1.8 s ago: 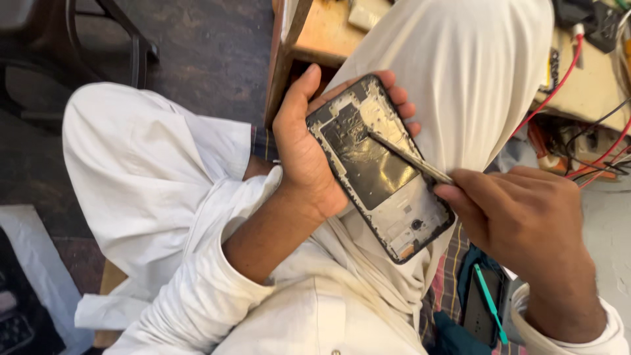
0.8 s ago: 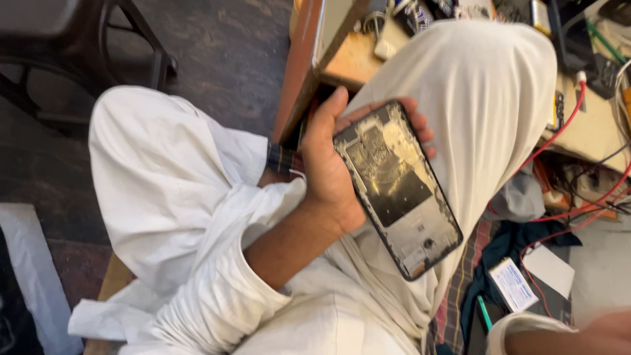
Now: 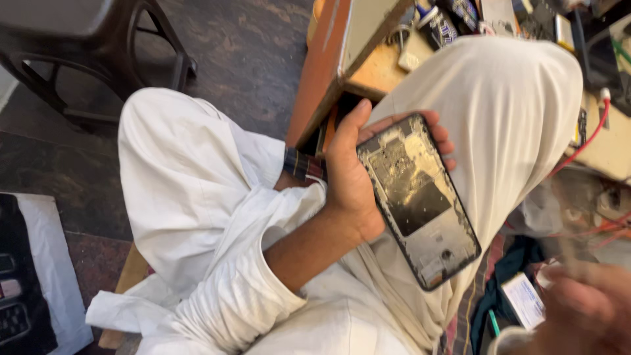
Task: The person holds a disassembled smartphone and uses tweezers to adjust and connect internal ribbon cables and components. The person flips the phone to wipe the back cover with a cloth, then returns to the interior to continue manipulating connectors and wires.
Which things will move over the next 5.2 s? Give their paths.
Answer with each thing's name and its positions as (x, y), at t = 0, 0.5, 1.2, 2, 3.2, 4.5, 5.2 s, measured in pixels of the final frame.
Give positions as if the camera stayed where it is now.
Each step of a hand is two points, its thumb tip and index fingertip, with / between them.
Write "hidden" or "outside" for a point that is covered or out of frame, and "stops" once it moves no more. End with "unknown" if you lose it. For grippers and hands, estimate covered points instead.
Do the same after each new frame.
disassembled smartphone: (419, 200) (418, 203) (406, 201) (401, 202) (378, 187) (403, 230) (397, 236)
metal tweezers: (570, 251) (475, 242) (400, 233) (380, 227) (399, 227) (452, 236) (507, 278)
left hand: (364, 101)/(433, 118) (362, 105)/(430, 121) (358, 105)/(427, 120) (355, 108)/(422, 125) (322, 104)/(388, 113) (329, 130)/(415, 136) (315, 128)/(399, 133)
right hand: (470, 244)/(484, 244) (465, 248)/(482, 246) (425, 241)/(436, 233) (405, 231)/(420, 225) (395, 220)/(409, 187) (462, 261)/(460, 239) (516, 287)/(514, 265)

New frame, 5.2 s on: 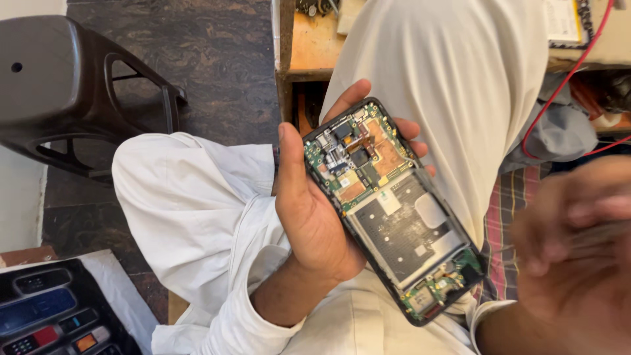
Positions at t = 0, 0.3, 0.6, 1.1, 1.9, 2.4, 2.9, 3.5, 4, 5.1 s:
disassembled smartphone: (393, 210) (405, 222) (415, 227) (412, 227) (406, 226) (402, 228) (399, 227) (392, 217) (395, 225) (390, 228)
metal tweezers: (538, 216) (568, 227) (538, 187) (516, 208) (516, 219) (516, 222) (509, 215) (502, 204) (500, 229) (486, 254)
left hand: (277, 128)/(365, 103) (279, 125)/(369, 108) (303, 124)/(384, 128) (296, 121)/(378, 125) (288, 122)/(374, 121) (290, 123)/(374, 122) (283, 115)/(377, 119) (294, 129)/(384, 119) (273, 121)/(371, 118) (274, 120)/(368, 116)
right hand: (540, 229)/(534, 205) (573, 248)/(568, 227) (569, 248)/(562, 229) (582, 254)/(565, 232) (592, 286)/(580, 259) (597, 290)/(583, 258) (583, 271)/(567, 244) (583, 230)/(561, 229) (553, 267)/(539, 238) (516, 289)/(522, 274)

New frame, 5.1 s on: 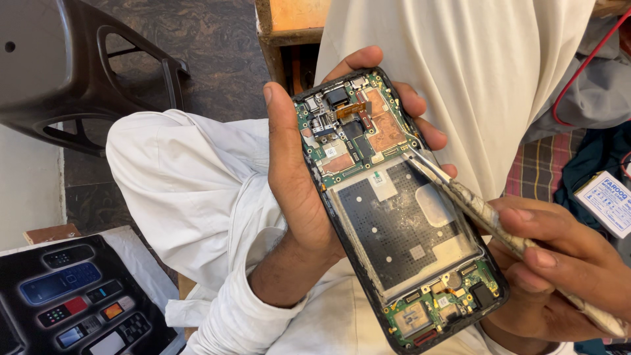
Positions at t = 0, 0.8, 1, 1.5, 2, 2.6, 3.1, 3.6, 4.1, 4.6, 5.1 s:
disassembled smartphone: (396, 207) (396, 209) (401, 193) (399, 191) (396, 187) (398, 189) (394, 192) (391, 190) (390, 189) stops
metal tweezers: (503, 232) (503, 234) (492, 209) (483, 202) (463, 232) (479, 198) (485, 206) (484, 206) (487, 200) (481, 206) (479, 201)
left hand: (267, 92)/(372, 83) (261, 97)/(364, 82) (267, 120)/(361, 84) (278, 133)/(367, 88) (284, 140)/(370, 88) (281, 152)/(367, 94) (279, 168)/(362, 100) (273, 168)/(357, 100) (267, 154)/(355, 97) (269, 156)/(356, 98) (264, 157)/(354, 100)
right hand: (534, 270)/(542, 253) (509, 252)/(521, 230) (499, 233)/(515, 224) (470, 207)/(487, 178) (458, 236)/(469, 209) (473, 200)/(490, 175) (472, 204)/(488, 181) (466, 203)/(485, 181) (472, 191)/(492, 173) (471, 202)/(489, 181) (466, 197)/(486, 179)

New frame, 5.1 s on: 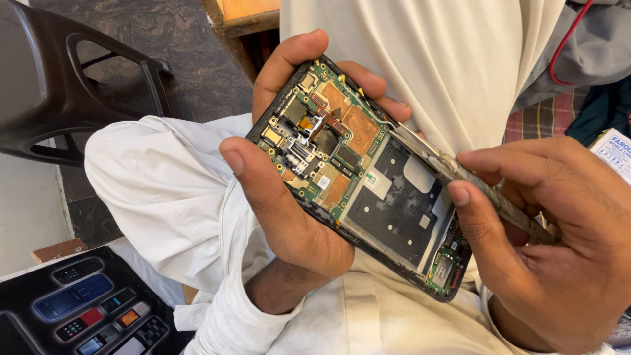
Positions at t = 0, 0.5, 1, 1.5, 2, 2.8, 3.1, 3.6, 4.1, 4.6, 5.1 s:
disassembled smartphone: (365, 181) (365, 177) (361, 177) (357, 179) (354, 178) (353, 174) (355, 174) (360, 181) (380, 172) (390, 241) (392, 245)
metal tweezers: (471, 181) (470, 178) (452, 176) (438, 180) (434, 178) (430, 172) (429, 171) (439, 184) (471, 207) (545, 237) (471, 250)
left hand: (224, 164)/(323, 87) (222, 161)/(327, 81) (226, 170)/(323, 88) (223, 167)/(317, 83) (224, 162)/(316, 84) (223, 156)/(316, 78) (225, 159)/(316, 78) (240, 174)/(339, 78) (249, 122)/(378, 53) (336, 122)/(460, 143) (347, 130)/(463, 141)
right hand: (458, 178)/(477, 158) (453, 173)/(475, 152) (438, 174)/(459, 158) (426, 184)/(445, 165) (422, 180)/(443, 166) (427, 180)/(441, 164) (428, 181)/(442, 166) (434, 189)/(453, 172) (466, 209)/(480, 186) (478, 215)/(492, 152) (415, 201)/(429, 161)

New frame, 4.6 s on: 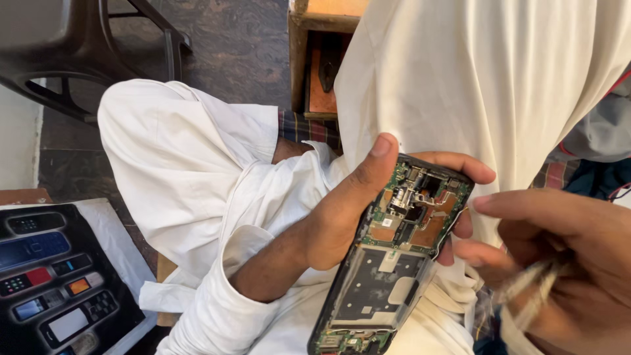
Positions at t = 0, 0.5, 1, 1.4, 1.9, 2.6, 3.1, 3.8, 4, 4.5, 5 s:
disassembled smartphone: (394, 258) (397, 262) (400, 261) (405, 266) (404, 268) (406, 270) (406, 268) (408, 266) (409, 267) stops
metal tweezers: (532, 286) (468, 283) (502, 276) (465, 292) (458, 282) (476, 289) (483, 286) (519, 283) (468, 287) (473, 292) (457, 304)
left hand: (374, 134)/(475, 182) (386, 144)/(478, 181) (374, 130)/(480, 182) (383, 150)/(482, 177) (385, 151)/(482, 178) (392, 156)/(486, 183) (391, 154)/(483, 182) (396, 146)/(485, 176) (401, 147)/(486, 179) (399, 149)/(484, 179) (390, 148)/(478, 174)
right hand: (474, 253)/(498, 197) (423, 226)/(445, 191) (454, 210)/(469, 195) (425, 234)/(451, 193) (422, 231)/(451, 198) (433, 230)/(447, 208) (446, 215)/(458, 203) (449, 206)/(465, 185) (419, 231)/(445, 186) (431, 218)/(450, 195) (424, 229)/(437, 206)

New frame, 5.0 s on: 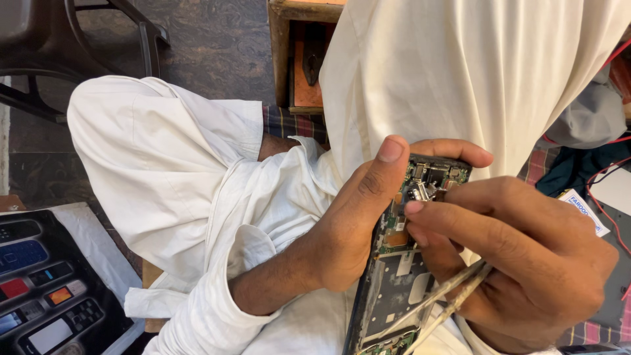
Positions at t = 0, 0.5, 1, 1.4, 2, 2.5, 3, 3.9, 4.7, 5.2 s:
disassembled smartphone: (405, 261) (410, 266) (408, 266) (407, 266) (405, 266) (404, 272) (403, 281) (411, 284) (412, 283) (408, 279)
metal tweezers: (449, 296) (465, 303) (468, 302) (468, 298) (466, 274) (464, 274) (504, 299) (473, 293) (461, 294) (469, 290)
left hand: (378, 142)/(465, 165) (393, 149)/(478, 165) (389, 146)/(478, 168) (391, 163)/(478, 174) (398, 175)/(465, 166) (398, 198)/(446, 176) (393, 236)/(412, 188) (406, 239)/(423, 186) (398, 236)/(426, 186) (404, 226)/(434, 186)
right hand: (414, 222)/(427, 198) (422, 226)/(451, 206) (426, 225)/(452, 201) (418, 230)/(447, 203) (416, 233)/(438, 197) (417, 237)/(433, 207) (448, 245)/(465, 216) (435, 232)/(458, 216) (422, 225)/(453, 204) (422, 227)/(451, 207)

